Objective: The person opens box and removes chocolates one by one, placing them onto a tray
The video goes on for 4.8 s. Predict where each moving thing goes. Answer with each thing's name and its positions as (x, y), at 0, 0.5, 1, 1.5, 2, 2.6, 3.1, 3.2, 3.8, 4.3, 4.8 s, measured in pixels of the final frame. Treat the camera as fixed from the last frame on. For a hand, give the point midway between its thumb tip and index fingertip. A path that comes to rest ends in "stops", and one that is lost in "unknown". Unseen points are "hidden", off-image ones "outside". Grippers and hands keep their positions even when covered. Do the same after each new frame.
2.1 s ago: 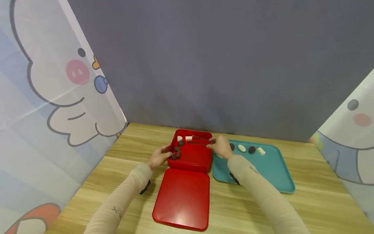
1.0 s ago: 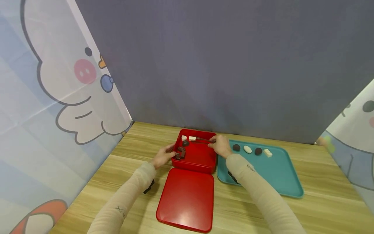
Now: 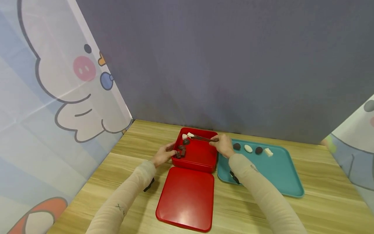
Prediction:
metal tongs: (204, 138) (211, 140) (222, 142) (235, 147) (243, 152) (250, 155) (254, 157) (255, 158) (258, 162) stops
white rectangular chocolate: (191, 135) (196, 135) (206, 136) (216, 139) (223, 144) (230, 146) (235, 149) (235, 150) (237, 155) stops
right hand: (210, 143) (218, 146) (230, 149) (244, 154) (252, 159) (260, 162) (264, 165) (265, 166) (267, 171) stops

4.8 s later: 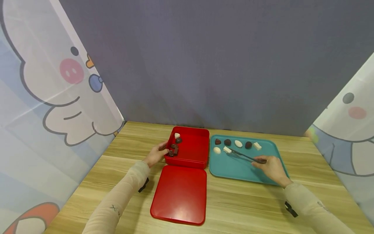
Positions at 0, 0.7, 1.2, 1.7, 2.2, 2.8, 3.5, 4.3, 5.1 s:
metal tongs: (247, 157) (245, 154) (243, 148) (231, 143) (220, 144) (206, 146) (193, 148) (189, 151) (188, 152)
right hand: (255, 165) (253, 162) (251, 154) (239, 150) (226, 149) (212, 152) (201, 154) (197, 156) (194, 157)

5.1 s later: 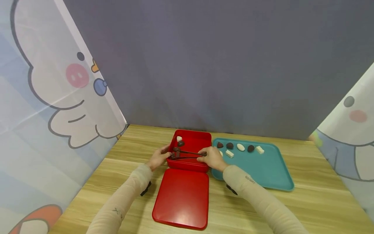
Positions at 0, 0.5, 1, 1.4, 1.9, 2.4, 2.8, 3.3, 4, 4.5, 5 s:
metal tongs: (190, 155) (191, 155) (192, 154) (195, 153) (199, 154) (207, 155) (212, 154) (221, 154) (231, 154) (240, 154) (251, 157)
brown rectangular chocolate: (178, 154) (177, 153) (177, 153) (179, 151) (182, 151) (189, 151) (195, 149) (202, 149) (212, 148) (220, 147) (231, 150)
right hand: (196, 160) (197, 159) (198, 160) (201, 159) (204, 160) (213, 162) (219, 161) (227, 161) (239, 161) (248, 162) (260, 165)

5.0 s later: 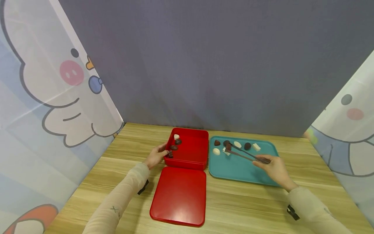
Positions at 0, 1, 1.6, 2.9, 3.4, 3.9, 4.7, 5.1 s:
metal tongs: (248, 155) (256, 158) (256, 159) (256, 159) (257, 157) (255, 152) (232, 145) (220, 147)
brown rectangular chocolate: (228, 148) (237, 150) (238, 151) (235, 151) stops
right hand: (257, 162) (265, 167) (265, 167) (265, 167) (266, 164) (263, 159) (239, 153) (226, 154)

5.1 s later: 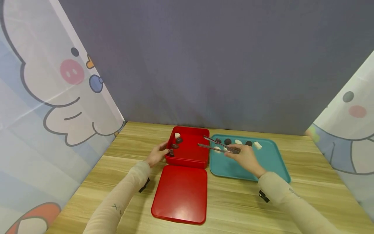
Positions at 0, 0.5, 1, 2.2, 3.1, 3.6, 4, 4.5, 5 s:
metal tongs: (221, 146) (206, 148) (193, 152) (186, 153) (186, 153) (187, 152) (188, 150) (193, 151) (196, 149)
brown square chocolate: (172, 153) (172, 153) (172, 153) (172, 153) (172, 152) (173, 150) (175, 149) (177, 149) (181, 147)
right hand: (227, 152) (211, 154) (200, 157) (190, 157) (190, 157) (191, 156) (193, 155) (197, 156) (202, 155)

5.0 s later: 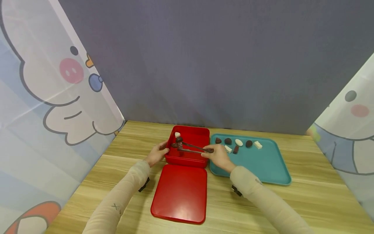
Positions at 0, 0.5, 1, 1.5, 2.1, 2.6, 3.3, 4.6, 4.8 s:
metal tongs: (196, 149) (203, 148) (211, 148) (216, 148) (225, 149) (238, 150) (257, 153) (268, 161) (267, 160)
brown square chocolate: (180, 146) (187, 145) (193, 143) (198, 143) (207, 143) (219, 142) (237, 144) (250, 151) (249, 151)
right hand: (202, 155) (209, 155) (217, 155) (222, 155) (232, 156) (246, 156) (265, 161) (278, 169) (277, 169)

